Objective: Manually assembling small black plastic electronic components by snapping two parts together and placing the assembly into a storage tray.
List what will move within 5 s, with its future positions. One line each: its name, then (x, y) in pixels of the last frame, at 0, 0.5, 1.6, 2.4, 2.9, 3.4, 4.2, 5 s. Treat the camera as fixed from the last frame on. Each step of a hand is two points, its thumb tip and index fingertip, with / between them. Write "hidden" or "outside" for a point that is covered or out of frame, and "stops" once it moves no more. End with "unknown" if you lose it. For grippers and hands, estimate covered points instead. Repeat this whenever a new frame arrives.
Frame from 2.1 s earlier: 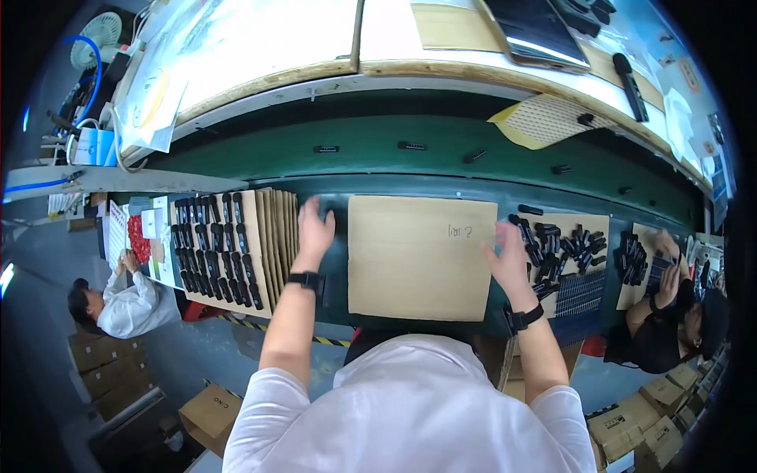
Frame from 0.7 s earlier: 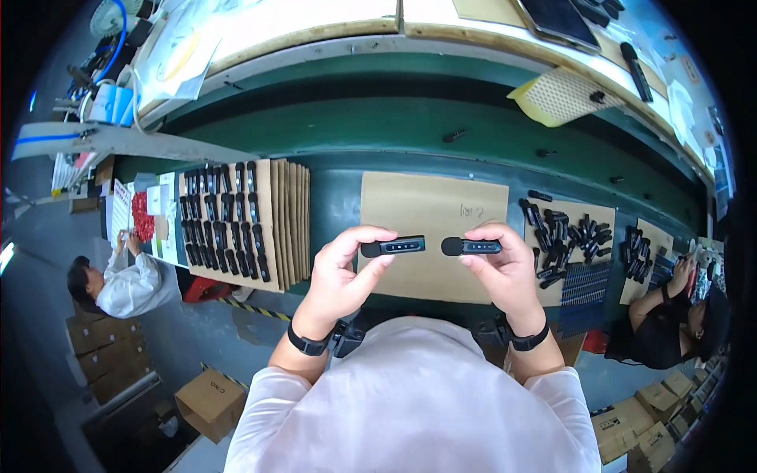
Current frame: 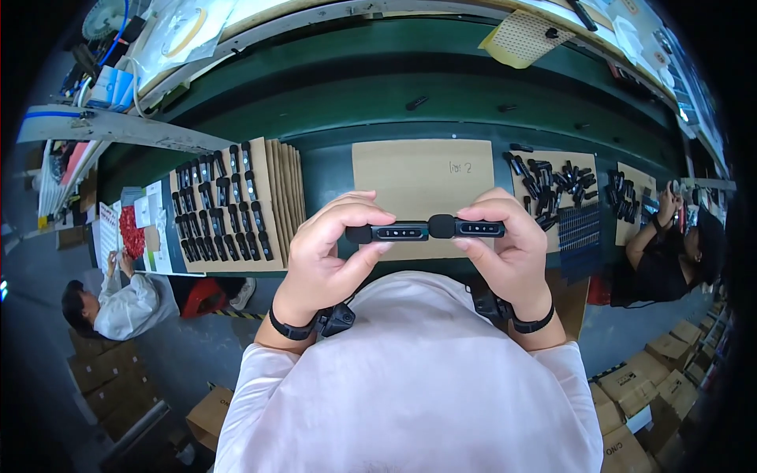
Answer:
small black clip-on microphone: (388, 233) (360, 236) (382, 225) (362, 155) (364, 160) (367, 160) (363, 152) (363, 152)
small black clip-on microphone: (466, 227) (443, 232) (421, 224) (382, 152) (381, 161) (380, 161) (378, 152) (378, 152)
small black clip-on microphone: (416, 103) (416, 103) (416, 103) (416, 103) (416, 103) (416, 103) (416, 103) (316, 73)
small black clip-on microphone: (506, 108) (506, 108) (506, 108) (506, 108) (506, 108) (506, 108) (506, 108) (382, 90)
left hand: (387, 242)/(385, 218) (362, 246)/(359, 222) (378, 232)/(380, 210) (364, 170)/(362, 162) (370, 184)/(368, 172) (370, 180)/(370, 160) (366, 173)/(364, 144) (321, 126)/(313, 119)
right hand: (456, 241)/(463, 217) (434, 245)/(439, 218) (423, 234)/(423, 205) (389, 166)/(386, 154) (389, 183)/(384, 169) (391, 179)/(380, 154) (390, 170)/(380, 144) (411, 120)/(411, 115)

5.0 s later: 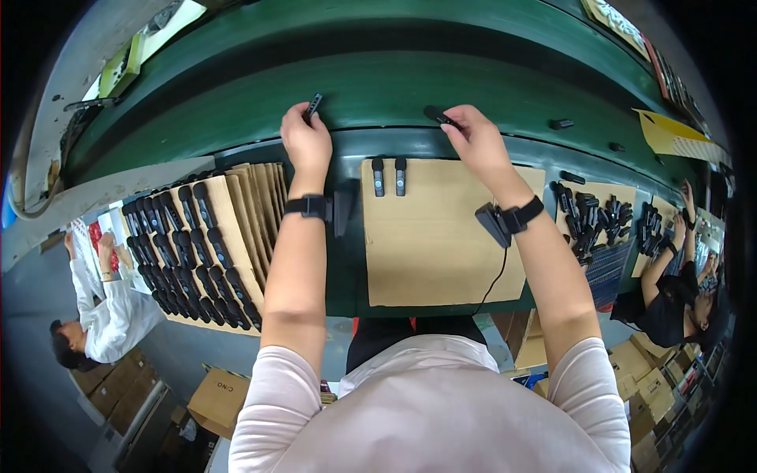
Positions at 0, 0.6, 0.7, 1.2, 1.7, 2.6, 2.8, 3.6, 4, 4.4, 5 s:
small black clip-on microphone: (312, 108) (435, 320) (448, 372) outside outside (425, 213) (419, 179) (412, 170) (416, 174) (422, 178) (422, 178)
small black clip-on microphone: (442, 117) (498, 269) (508, 294) (550, 353) (533, 397) (507, 324) (506, 314) (511, 295) (513, 294) (502, 322) (493, 339)
left hand: (314, 119)/(301, 109) (407, 285)/(405, 260) (415, 317)/(416, 294) (436, 405)/(445, 403) (447, 423)/(461, 432) (414, 198)/(412, 182) (415, 170)/(414, 154) (408, 156)/(408, 148) (451, 204)/(449, 187) (474, 312)/(475, 295) (457, 331)/(473, 322)
right hand: (448, 126)/(448, 117) (505, 272)/(499, 261) (514, 299)/(509, 287) (547, 377)/(537, 351) (515, 416)/(518, 386) (495, 329)/(512, 308) (501, 321)/(508, 304) (507, 302)/(511, 283) (508, 299)/(515, 279) (491, 322)/(503, 309) (485, 342)/(492, 318)

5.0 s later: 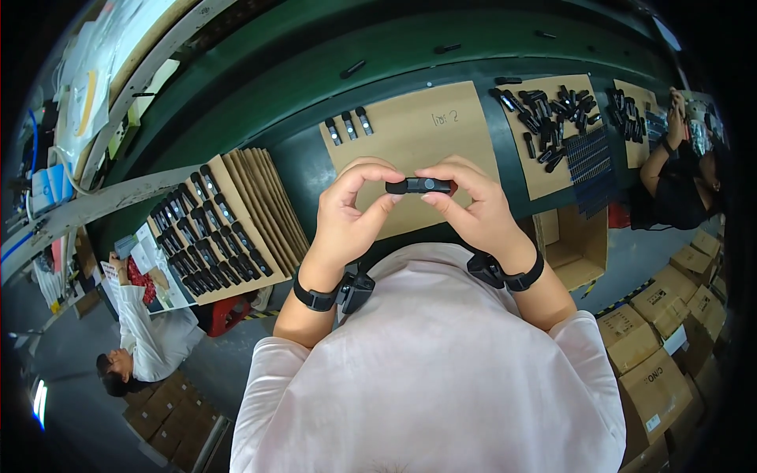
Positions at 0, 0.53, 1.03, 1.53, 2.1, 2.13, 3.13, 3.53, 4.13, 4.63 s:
small black clip-on microphone: (420, 186) (398, 134) (386, 120) (381, 115) stops
small black clip-on microphone: (352, 69) (352, 69) (352, 69) (304, 83) (346, 156) (348, 165) (389, 250) (384, 246) (373, 210) (400, 114)
left hand: (396, 198)/(397, 178) (334, 138)/(335, 122) (319, 104)/(313, 96) (311, 102)/(304, 93) (355, 182)/(347, 159) (355, 186)/(347, 163) (376, 229)/(363, 216) (375, 227)/(363, 214) (357, 206)/(357, 184) (299, 127)/(298, 117)
right hand: (428, 202)/(420, 175) (402, 147)/(407, 137) (388, 129)/(397, 121) (402, 138)/(406, 127) (373, 175)/(368, 144) (374, 181)/(368, 151) (384, 225)/(389, 202) (410, 199)/(392, 196) (396, 199)/(385, 183) (405, 126)/(414, 123)

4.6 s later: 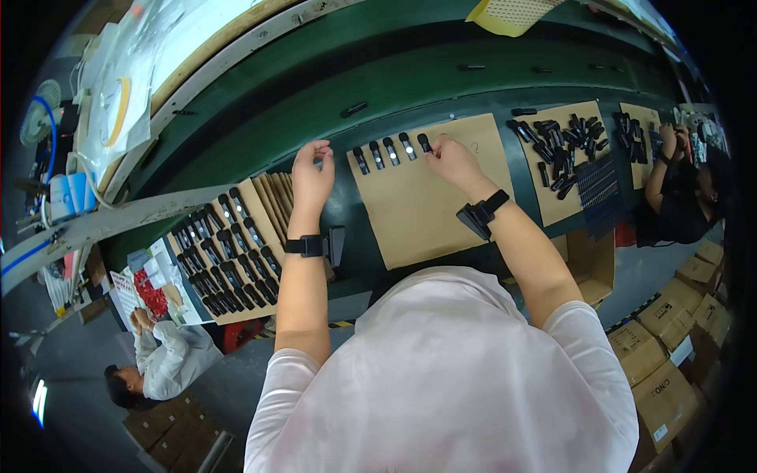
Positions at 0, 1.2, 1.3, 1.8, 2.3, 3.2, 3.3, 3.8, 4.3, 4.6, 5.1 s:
small black clip-on microphone: (354, 109) (333, 129) (348, 144) (416, 258) (435, 281) (440, 169) (441, 153) (429, 139) stops
small black clip-on microphone: (471, 67) (471, 67) (471, 67) (471, 67) (471, 67) (471, 67) (471, 67) (471, 67) (367, 88) (356, 94) (428, 193)
left hand: (328, 154)/(326, 144) (330, 137)/(323, 131) (341, 154)/(335, 146) (392, 255)/(385, 237) (409, 271)/(401, 249) (361, 172)/(358, 154) (344, 149)/(342, 134) (341, 118)/(339, 112) (358, 103)/(353, 92) (349, 109)/(346, 101) (407, 207)/(404, 186)
right hand: (428, 156)/(437, 152) (451, 189)/(451, 177) (440, 186)/(440, 170) (413, 255)/(409, 230) (427, 272)/(427, 254) (441, 181)/(448, 173) (441, 165)/(449, 159) (429, 149)/(439, 145) (453, 181)/(456, 170) (462, 190)/(463, 177) (430, 202)/(429, 172)

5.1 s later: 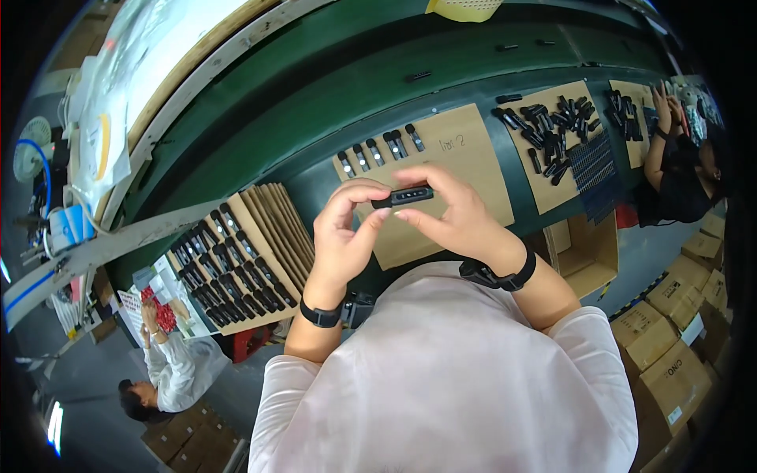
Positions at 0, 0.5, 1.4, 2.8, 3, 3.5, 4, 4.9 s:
small black clip-on microphone: (403, 196) (431, 271) (429, 283) (420, 203) (433, 150) (429, 131) stops
small black clip-on microphone: (419, 76) (419, 76) (419, 76) (419, 76) (419, 76) (419, 76) (312, 108) (396, 261)
left hand: (386, 211)/(382, 190) (401, 258)/(392, 232) (409, 263)/(397, 243) (368, 208)/(364, 190) (332, 163)/(325, 150) (318, 135)/(312, 127) (320, 128)/(314, 121) (389, 253)/(378, 228)
right hand: (409, 205)/(404, 175) (420, 256)/(417, 235) (431, 261)/(419, 240) (427, 214)/(428, 201) (436, 163)/(444, 156) (432, 141)/(441, 135) (451, 157)/(452, 144) (402, 246)/(395, 223)

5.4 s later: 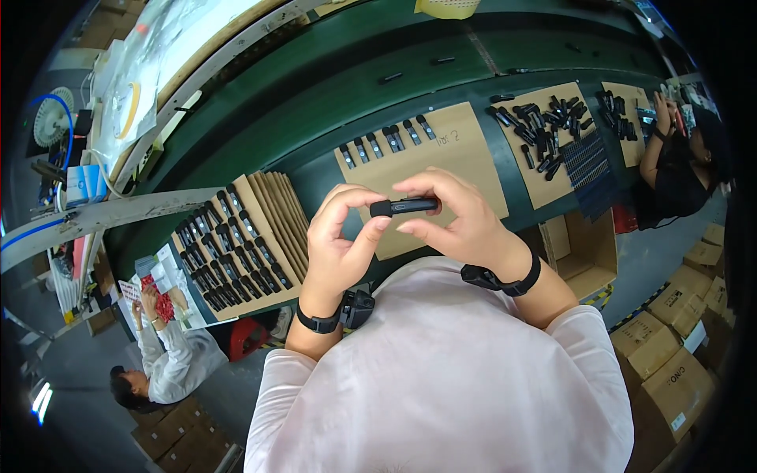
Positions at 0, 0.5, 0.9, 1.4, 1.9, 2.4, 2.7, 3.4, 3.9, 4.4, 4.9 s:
small black clip-on microphone: (405, 207) (404, 187) (439, 127) (441, 123) stops
small black clip-on microphone: (390, 78) (390, 78) (390, 78) (390, 78) (340, 53) (373, 95) (395, 157) (419, 201) (426, 181) (455, 107) (446, 103)
left hand: (390, 219)/(380, 200) (389, 201)/(385, 182) (342, 135)/(338, 125) (337, 111)/(334, 104) (340, 109)/(336, 101) (368, 144)/(363, 130) (381, 185)/(375, 165) (398, 214)/(390, 191) (400, 198)/(399, 178) (322, 137)/(319, 127) (321, 117)/(317, 108)
right hand: (406, 223)/(405, 201) (414, 197)/(413, 182) (442, 142)/(448, 135) (443, 133)/(450, 128) (453, 152)/(455, 142) (409, 143)/(407, 115) (401, 180)/(397, 155) (420, 216)/(417, 188) (428, 195)/(427, 176) (457, 133)/(464, 128) (458, 131)/(466, 125)

